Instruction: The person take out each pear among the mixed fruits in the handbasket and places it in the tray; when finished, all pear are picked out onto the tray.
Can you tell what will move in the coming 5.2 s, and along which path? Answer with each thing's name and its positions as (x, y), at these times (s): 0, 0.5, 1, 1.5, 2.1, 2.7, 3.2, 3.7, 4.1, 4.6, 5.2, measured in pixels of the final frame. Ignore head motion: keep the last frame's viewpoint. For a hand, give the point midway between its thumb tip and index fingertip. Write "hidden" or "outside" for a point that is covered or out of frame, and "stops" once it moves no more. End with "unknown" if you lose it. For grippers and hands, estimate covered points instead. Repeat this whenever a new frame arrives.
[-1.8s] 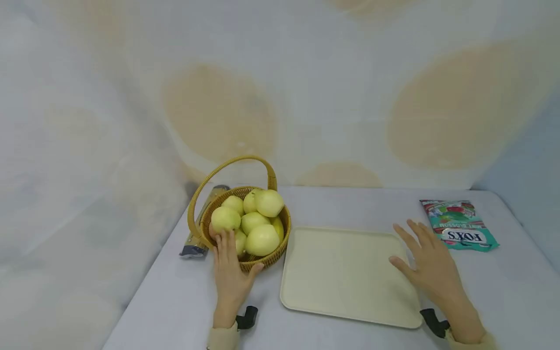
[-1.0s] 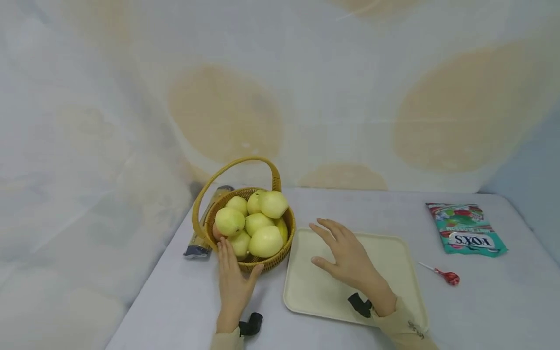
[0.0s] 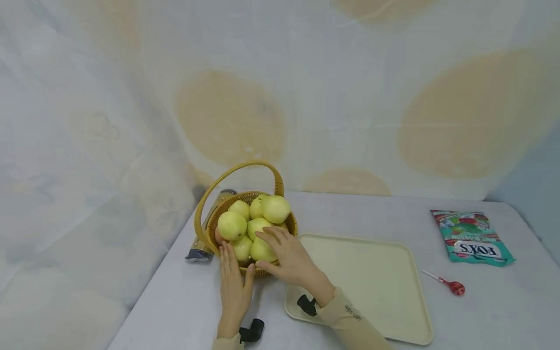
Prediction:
yellow-green pear: (264, 249) (264, 249) (264, 249) (270, 246) (286, 237) (312, 233) (309, 240) stops
right hand: (256, 247) (255, 247) (256, 246) (264, 242) (281, 235) (311, 227) (311, 227) (318, 223) (317, 219) (305, 211) (288, 204)

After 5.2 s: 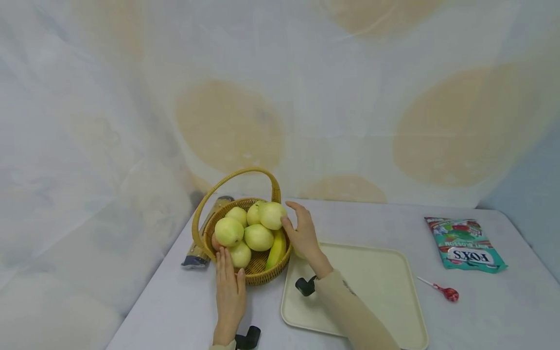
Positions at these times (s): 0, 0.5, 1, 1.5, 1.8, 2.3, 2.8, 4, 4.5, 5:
yellow-green pear: (273, 216) (273, 216) (272, 216) (272, 216) (272, 216) (278, 218) (287, 210) (325, 223) (334, 232) (334, 239)
right hand: (285, 209) (278, 203) (270, 204) (269, 211) (268, 215) (277, 218) (286, 209) (325, 220) (330, 228) (332, 234)

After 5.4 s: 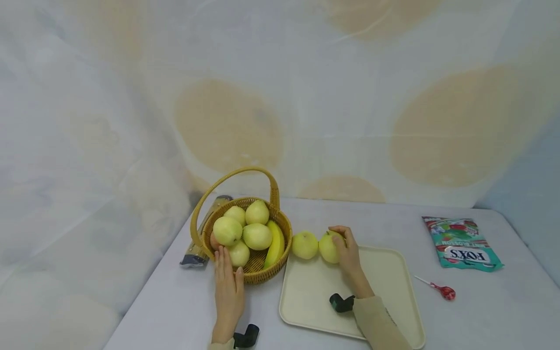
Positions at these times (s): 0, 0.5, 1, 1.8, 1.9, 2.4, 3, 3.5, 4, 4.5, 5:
right hand: (334, 232) (335, 223) (312, 219) (282, 220) (282, 220) (269, 221) (261, 222) (255, 223) (251, 227) (251, 235) (255, 225)

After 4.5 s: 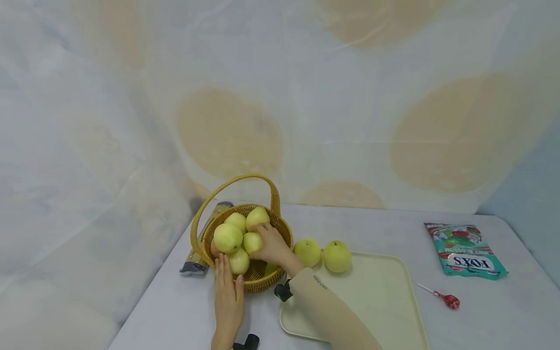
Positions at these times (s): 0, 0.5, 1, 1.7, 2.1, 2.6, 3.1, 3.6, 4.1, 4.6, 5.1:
yellow-green pear: (255, 243) (259, 236) (275, 223) (315, 213) (352, 220) (366, 233) (371, 245) (369, 252) (366, 257) stops
right hand: (251, 242) (256, 232) (274, 217) (318, 206) (356, 212) (370, 226) (375, 238) (373, 244) (367, 248) (367, 245) (367, 240)

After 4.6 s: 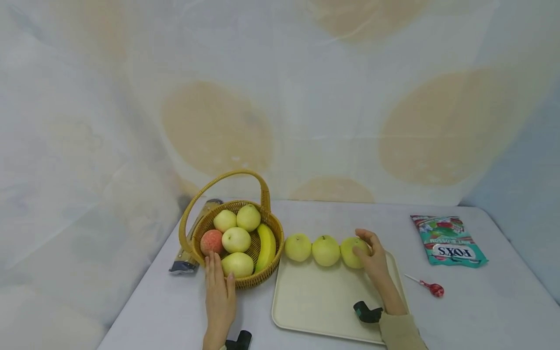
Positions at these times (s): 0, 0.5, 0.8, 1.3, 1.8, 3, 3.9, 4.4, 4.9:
right hand: (356, 239) (357, 234) (343, 232) (304, 233) (273, 233) (236, 239) (229, 257) (226, 264) (229, 257)

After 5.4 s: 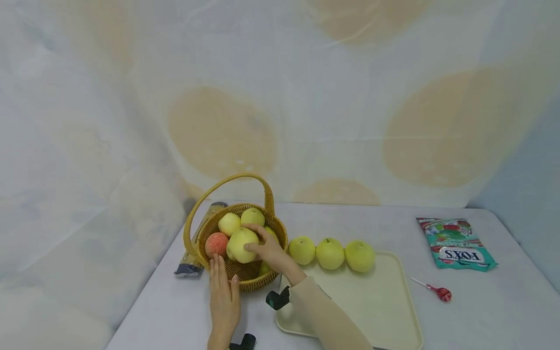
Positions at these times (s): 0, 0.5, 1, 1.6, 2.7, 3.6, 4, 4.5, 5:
yellow-green pear: (243, 246) (250, 239) (259, 238) (289, 225) (340, 223) (386, 233) (397, 237) (395, 244) (390, 248)
right hand: (244, 236) (254, 229) (266, 227) (297, 216) (347, 214) (393, 224) (405, 228) (400, 235) (390, 239)

